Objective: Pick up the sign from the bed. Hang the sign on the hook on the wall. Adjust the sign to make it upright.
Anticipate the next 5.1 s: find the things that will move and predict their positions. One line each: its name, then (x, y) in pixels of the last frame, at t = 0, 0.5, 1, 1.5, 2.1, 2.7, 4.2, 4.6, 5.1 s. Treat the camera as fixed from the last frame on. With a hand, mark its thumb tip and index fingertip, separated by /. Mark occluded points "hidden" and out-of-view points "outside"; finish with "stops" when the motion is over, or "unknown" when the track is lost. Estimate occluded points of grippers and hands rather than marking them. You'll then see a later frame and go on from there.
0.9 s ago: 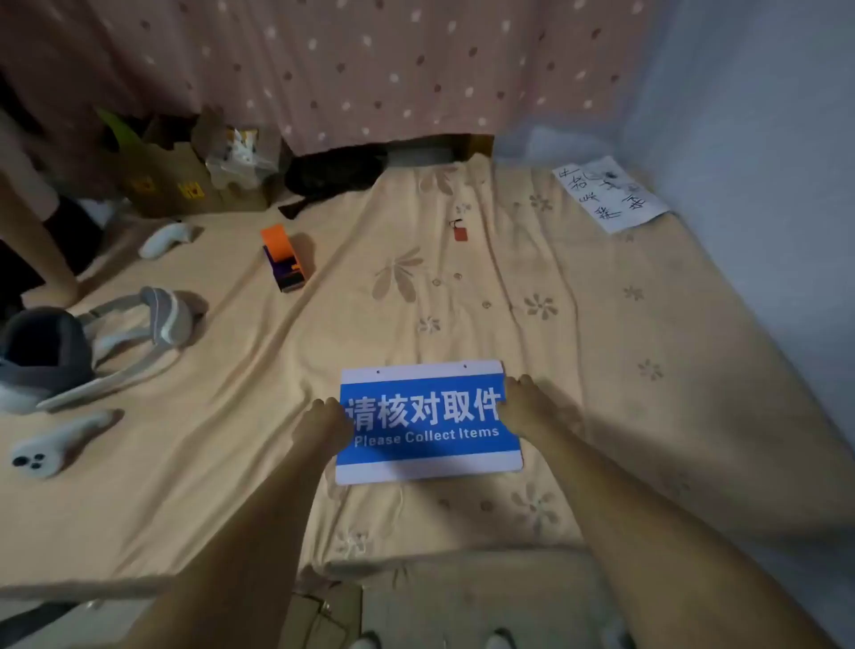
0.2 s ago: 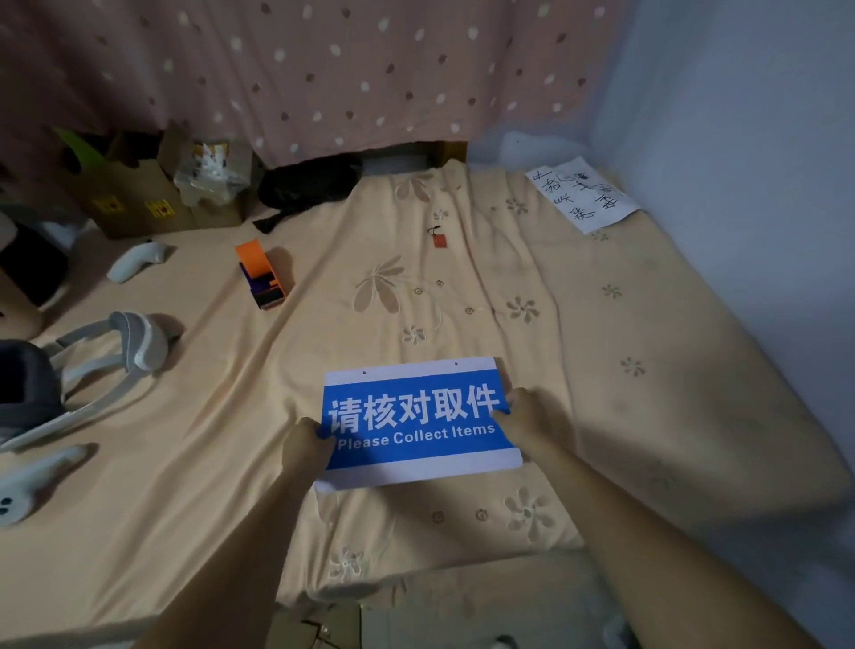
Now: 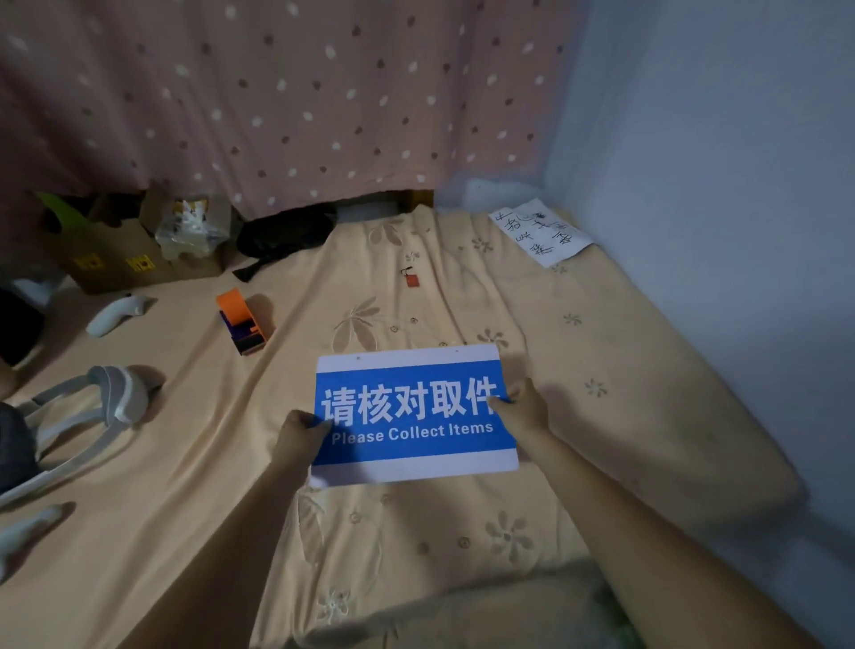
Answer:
blue and white sign: (413, 415) (574, 282) outside hidden hidden hidden hidden hidden hidden
left hand: (330, 423)/(319, 427) (462, 262)/(445, 265) outside unknown
right hand: (491, 399)/(507, 401) (702, 291)/(723, 292) outside unknown

